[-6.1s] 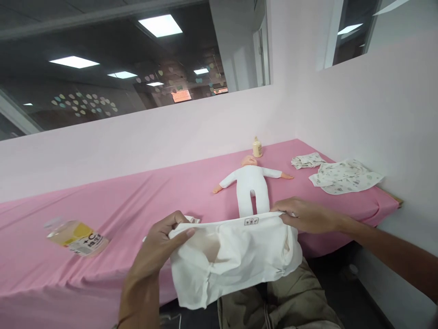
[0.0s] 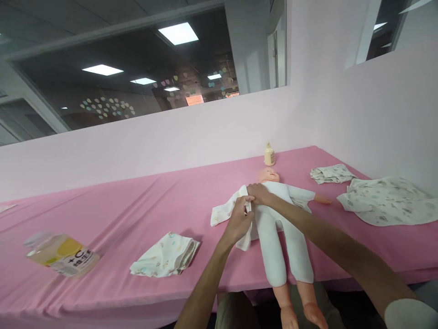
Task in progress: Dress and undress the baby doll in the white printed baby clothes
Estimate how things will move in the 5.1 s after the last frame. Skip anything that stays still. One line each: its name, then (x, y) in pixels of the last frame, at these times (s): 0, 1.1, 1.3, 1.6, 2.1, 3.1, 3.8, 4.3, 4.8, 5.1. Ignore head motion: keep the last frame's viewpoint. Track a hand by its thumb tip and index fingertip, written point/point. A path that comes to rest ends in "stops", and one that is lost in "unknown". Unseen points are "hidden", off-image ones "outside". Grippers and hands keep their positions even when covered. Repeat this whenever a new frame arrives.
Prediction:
white printed baby shirt: (240, 212) (255, 208) (254, 199) (257, 197) (285, 204) hidden (291, 207) (291, 205) (268, 207) (269, 207)
baby doll with white body: hidden (276, 203) (277, 205) (273, 201) (265, 202) (268, 203) (264, 204) (269, 205) (266, 208) (266, 208)
left hand: (250, 215)/(256, 200) (259, 203)/(261, 200) (291, 193)/(296, 187) (296, 194)/(297, 187) (292, 191)/(286, 186) (300, 188)/(291, 188) (296, 195)/(288, 194) (263, 195)/(259, 189) (245, 217)/(245, 219) (247, 204)/(248, 203)

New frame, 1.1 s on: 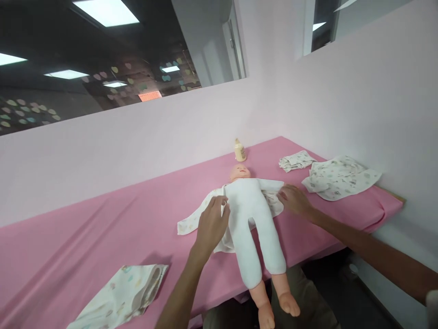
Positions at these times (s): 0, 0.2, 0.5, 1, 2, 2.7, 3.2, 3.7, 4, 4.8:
white printed baby shirt: (226, 212) (226, 202) (230, 198) (258, 199) hidden (264, 201) (262, 200) (239, 208) (240, 209) (239, 212)
baby doll with white body: (246, 203) (249, 203) (246, 200) (237, 202) (241, 203) (238, 204) (241, 205) (238, 209) stops
left hand: (228, 207)/(231, 202) (260, 188)/(265, 181) (267, 187)/(268, 180) (262, 185)/(256, 181) (269, 181)/(262, 183) (267, 189)/(260, 189) (233, 196)/(229, 191) (217, 224)/(218, 226) (216, 211)/(217, 209) (228, 191)/(228, 194)
right hand: (277, 193)/(278, 199) (285, 200)/(285, 199) (279, 191)/(273, 187) (293, 168)/(290, 173) unknown

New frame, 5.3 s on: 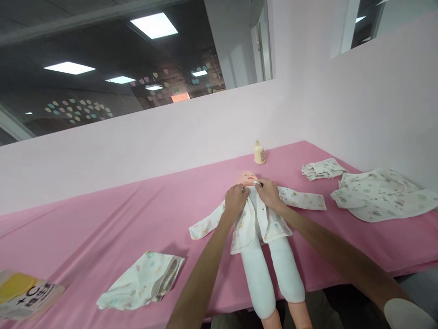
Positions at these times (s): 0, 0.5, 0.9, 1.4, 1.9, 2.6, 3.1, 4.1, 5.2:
left hand: (244, 190)/(245, 194) (244, 191)/(239, 199) (249, 188)/(247, 197) (248, 190)/(249, 196) (247, 190)/(247, 197) (250, 205)/(248, 203) (246, 204)/(247, 209) (247, 201)/(249, 201) (248, 208)/(254, 206)
right hand: (257, 184)/(257, 191) (256, 186)/(257, 194) (256, 187)/(254, 192) (254, 192)/(248, 191) (255, 197)/(246, 198) (259, 196)/(257, 199) (259, 199)/(255, 201) (260, 199)/(255, 200) (256, 202)/(251, 201)

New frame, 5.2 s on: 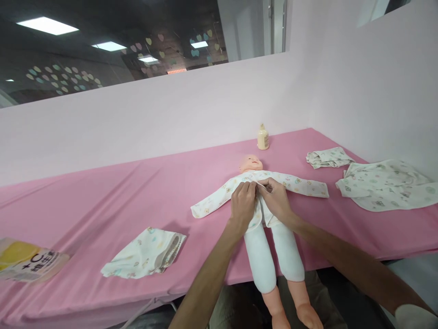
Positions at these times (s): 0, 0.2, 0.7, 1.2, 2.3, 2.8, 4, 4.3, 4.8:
white printed baby shirt: (259, 197) (258, 197) (256, 198) (255, 200) (253, 198) (250, 199) (248, 201) (249, 200) (252, 201)
left hand: (251, 191)/(256, 190) (250, 189)/(257, 188) (254, 184)/(257, 187) (252, 181)/(251, 191) (250, 201)/(255, 203) (257, 201)/(259, 204) (255, 202)/(258, 211) (256, 203)/(254, 212) (254, 197)/(255, 209)
right hand: (259, 186)/(255, 185) (260, 190)/(252, 187) (260, 193)/(249, 189) (256, 195)/(249, 186) (271, 200)/(269, 201) (266, 201)/(263, 199) (269, 213)/(253, 198) (270, 216)/(260, 194) (269, 215)/(257, 198)

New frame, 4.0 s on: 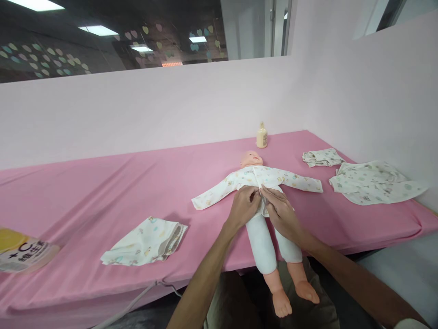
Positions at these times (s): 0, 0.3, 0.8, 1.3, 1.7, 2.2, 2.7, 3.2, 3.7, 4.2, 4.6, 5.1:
white printed baby shirt: (259, 185) (259, 185) (262, 185) (267, 188) (267, 193) (284, 201) stops
white printed baby pants: (147, 242) (147, 242) (147, 242) (147, 242) (147, 242) (143, 244) (213, 231) (290, 309) (302, 286) (319, 306) (307, 278) (277, 234)
left hand: (257, 193)/(260, 201) (258, 194)/(256, 203) (256, 189)/(257, 200) (254, 193)/(251, 205) (254, 193)/(255, 197) (170, 247)/(168, 243) (172, 234)/(183, 210) (275, 259)/(263, 214) (274, 233)/(240, 239) unknown
right hand: (270, 203)/(256, 189) (271, 206)/(261, 186) (270, 205)/(259, 190) (274, 212)/(268, 204) (278, 218)/(272, 208) (310, 233)/(303, 223) (282, 295)/(286, 244) (299, 234)/(288, 243) (333, 216)/(336, 236) (401, 150)/(404, 195) outside/(343, 323) (298, 283)/(290, 267)

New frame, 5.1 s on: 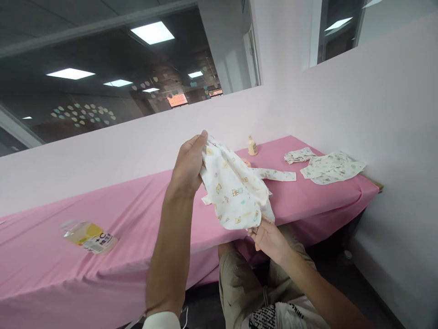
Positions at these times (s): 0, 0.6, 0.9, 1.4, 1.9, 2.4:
white printed baby pants: (234, 186) (241, 195) (237, 192) (226, 198) (240, 218) (256, 240)
left hand: (209, 130)/(209, 148) (218, 151)/(216, 164) (203, 148)/(202, 161) (200, 134)/(198, 149) (241, 176)/(224, 186) (238, 191)/(227, 199)
right hand: (255, 217)/(253, 213) (268, 211)/(273, 225) (275, 211)/(283, 223) (276, 259)/(275, 261) (257, 217)/(246, 182) (264, 189)/(263, 188)

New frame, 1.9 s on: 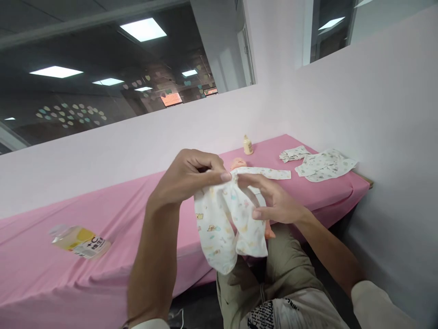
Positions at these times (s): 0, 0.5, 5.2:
white printed baby pants: (228, 218) (247, 238) (249, 253)
left hand: (232, 176)/(216, 187) (231, 191)/(221, 199) (231, 253)/(232, 257)
right hand: (249, 216)/(239, 182) (256, 188)/(255, 188) (263, 269)/(248, 264)

